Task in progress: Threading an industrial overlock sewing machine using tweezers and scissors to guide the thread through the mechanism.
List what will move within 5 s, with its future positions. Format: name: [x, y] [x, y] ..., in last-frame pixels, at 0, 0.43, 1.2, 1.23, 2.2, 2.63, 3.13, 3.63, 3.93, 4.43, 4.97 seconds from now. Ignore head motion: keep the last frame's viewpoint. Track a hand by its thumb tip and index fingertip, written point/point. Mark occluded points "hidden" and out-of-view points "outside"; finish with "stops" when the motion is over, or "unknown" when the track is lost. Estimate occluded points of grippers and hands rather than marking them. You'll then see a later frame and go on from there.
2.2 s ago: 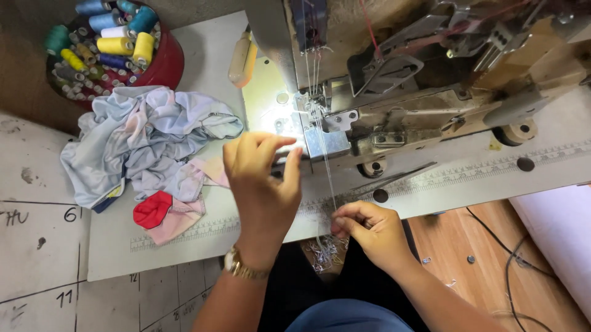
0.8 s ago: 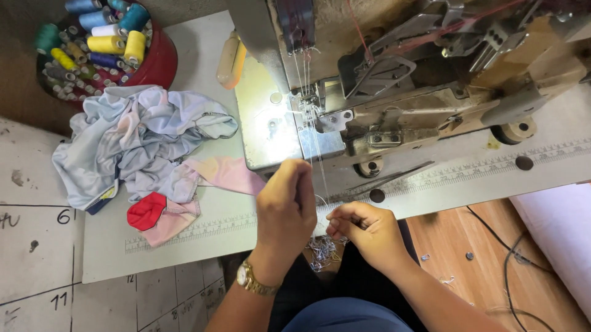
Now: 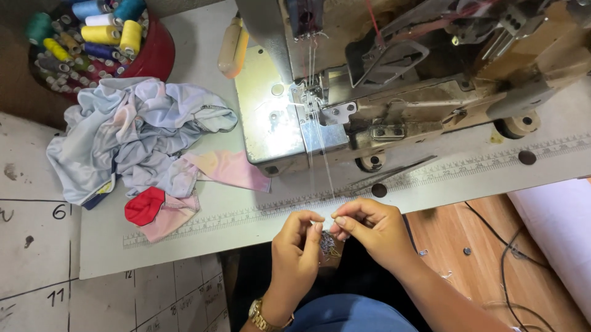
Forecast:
white thread strands: [320, 173] [320, 178] [323, 174] [324, 174] [327, 177] [325, 177] [312, 172] [314, 167] [310, 179] [312, 213] [316, 251]
red thread strands: [372, 18] [312, 27] [312, 52] [311, 48] [310, 62] [308, 66] [308, 63] [302, 72] [305, 76] [299, 140] [308, 152]
left hand: [318, 226]/[322, 225] [332, 228]/[340, 236] [333, 237]/[347, 232] [334, 238]/[347, 233] [351, 279]/[356, 266] [326, 224]/[335, 204] [313, 209]/[326, 205] [325, 230]/[336, 231] [321, 242]/[330, 239] [316, 293]/[329, 292] [314, 296]/[324, 307]
right hand: [338, 221]/[335, 220] [346, 232]/[341, 224] [337, 202]/[330, 200] [339, 206]/[332, 203] [338, 231]/[333, 231] [339, 252]/[336, 254] [332, 296]/[329, 298] [368, 116]/[406, 28] [317, 129]/[340, 77] unknown

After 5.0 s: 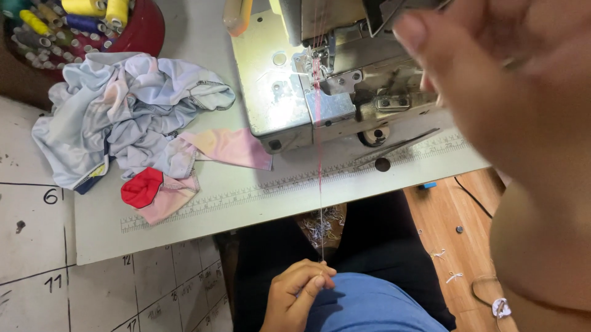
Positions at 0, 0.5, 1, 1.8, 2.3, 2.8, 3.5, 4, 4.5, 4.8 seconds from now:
black tailor scissors: outside outside outside hidden hidden [534, 217] [410, 220] [430, 209] [352, 181] [323, 174]
white thread strands: [322, 231] [339, 242] [318, 213] [321, 197] [312, 194] [313, 206] [300, 199] [304, 222] [290, 240] [322, 241]
red thread strands: [319, 124] [325, 124] [329, 135] [320, 145] [316, 140] [309, 141] [301, 136] [297, 105] stops
left hand: [322, 274]/[332, 285] [338, 284]/[346, 298] [276, 152]/[267, 150] [318, 184]/[325, 188] [313, 191]/[322, 195] [305, 189]/[317, 195] [301, 195]/[313, 204] [293, 219]/[304, 225] [289, 259]/[294, 256] [319, 251]/[325, 250]
right hand: [464, 82]/[454, 90] [324, 172]/[323, 178] [337, 216]/[336, 215] unknown

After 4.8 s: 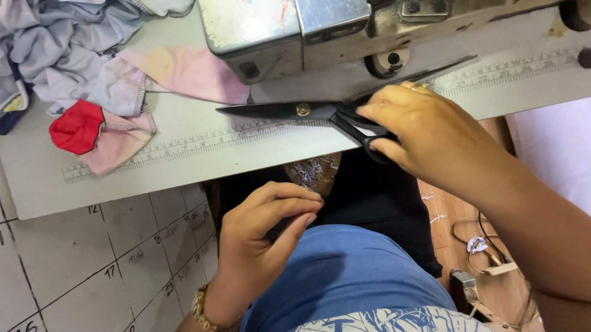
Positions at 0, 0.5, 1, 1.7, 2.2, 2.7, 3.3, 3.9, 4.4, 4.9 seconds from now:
black tailor scissors: [323, 112] [314, 103] [319, 106] [321, 98] stops
long metal tweezers: [420, 77] [420, 77] [420, 77] [412, 87] [547, 84] outside outside outside [389, 15] [395, 59]
red thread strands: [284, 11] [284, 11] [284, 11] outside [307, 8] outside outside outside outside outside
left hand: [314, 210]/[321, 209] [287, 199]/[296, 180] [254, 101]/[249, 91] [313, 52]/[312, 64] [300, 77]/[300, 87] [311, 81]/[310, 88] [308, 84]/[306, 95] outside [274, 29]/[279, 22] outside
right hand: [376, 145]/[361, 113] [368, 135]/[354, 106] [374, 137]/[362, 111] [448, 86]/[445, 75] [561, 73]/[578, 72] outside outside outside [343, 30]/[348, 45] [349, 65]/[353, 82]

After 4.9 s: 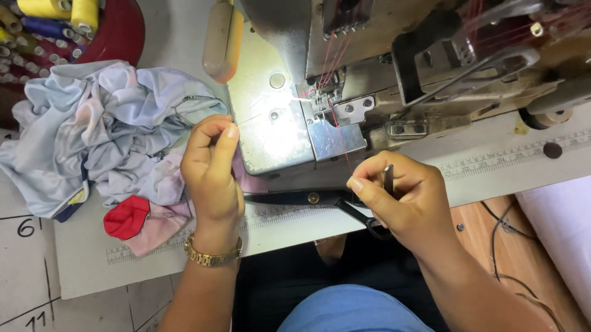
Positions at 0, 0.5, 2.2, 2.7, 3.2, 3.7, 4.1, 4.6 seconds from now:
long metal tweezers: [389, 182] [380, 199] [426, 171] [426, 171] [426, 171] [447, 184] [520, 218] [389, 198]
red thread strands: [338, 134] [329, 134] [310, 161] [310, 161] [310, 154] [323, 158] [349, 150] [353, 137]
left hand: [230, 130]/[229, 129] [335, 182]/[338, 171] [296, 178]/[297, 183] [297, 176]/[298, 182] [304, 209]/[311, 208] [329, 214]/[334, 212] [348, 190]/[356, 186] [373, 193]/[376, 183]
right hand: [353, 181]/[357, 192] [348, 201]/[350, 204] unknown

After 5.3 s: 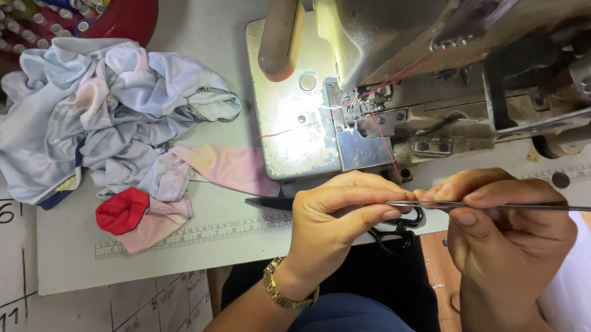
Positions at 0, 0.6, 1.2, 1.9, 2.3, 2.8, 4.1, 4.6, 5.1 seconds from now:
long metal tweezers: [494, 206] [518, 251] [555, 217] [441, 127] [428, 126] [457, 171] [464, 202] [457, 205] [445, 204]
red thread strands: [386, 148] [385, 153] [390, 145] [379, 97] [382, 98] [372, 95] [366, 92] stops
left hand: [399, 211]/[403, 199] [380, 204]/[389, 205] [332, 209]/[342, 191] [298, 111]/[314, 87] [294, 113]/[315, 95] [294, 115]/[316, 99] [293, 117]/[317, 108] stops
right hand: [457, 216]/[473, 200] [450, 226]/[473, 225] [468, 200]/[488, 208] [383, 141]/[408, 153] [380, 146]/[398, 156] [382, 144]/[395, 154] [380, 147]/[393, 155] [380, 147]/[390, 156] [377, 146]/[388, 153]

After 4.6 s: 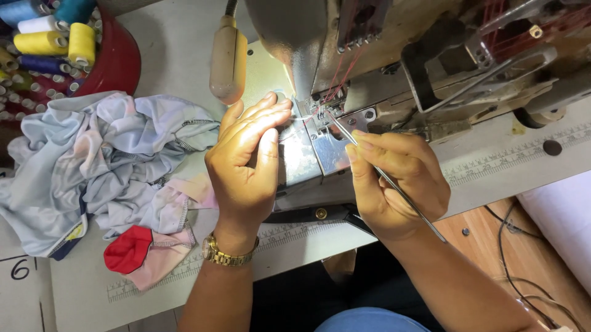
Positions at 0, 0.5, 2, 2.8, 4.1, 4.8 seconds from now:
long metal tweezers: [388, 179] [384, 177] [385, 170] [392, 168] [395, 170] [403, 168]
red thread strands: [331, 97] [329, 98] [323, 106] [324, 104] [328, 99] [323, 103]
left hand: [270, 132]/[289, 118] [270, 132]/[289, 118] [281, 129]/[285, 105] [311, 94]/[310, 98] [318, 99]/[320, 99] [289, 97]/[292, 103]
right hand: [353, 145]/[363, 151] [351, 145]/[360, 149] [353, 141]/[364, 144] [359, 140]/[371, 144] [360, 134]/[368, 139] [365, 132]/[376, 138]

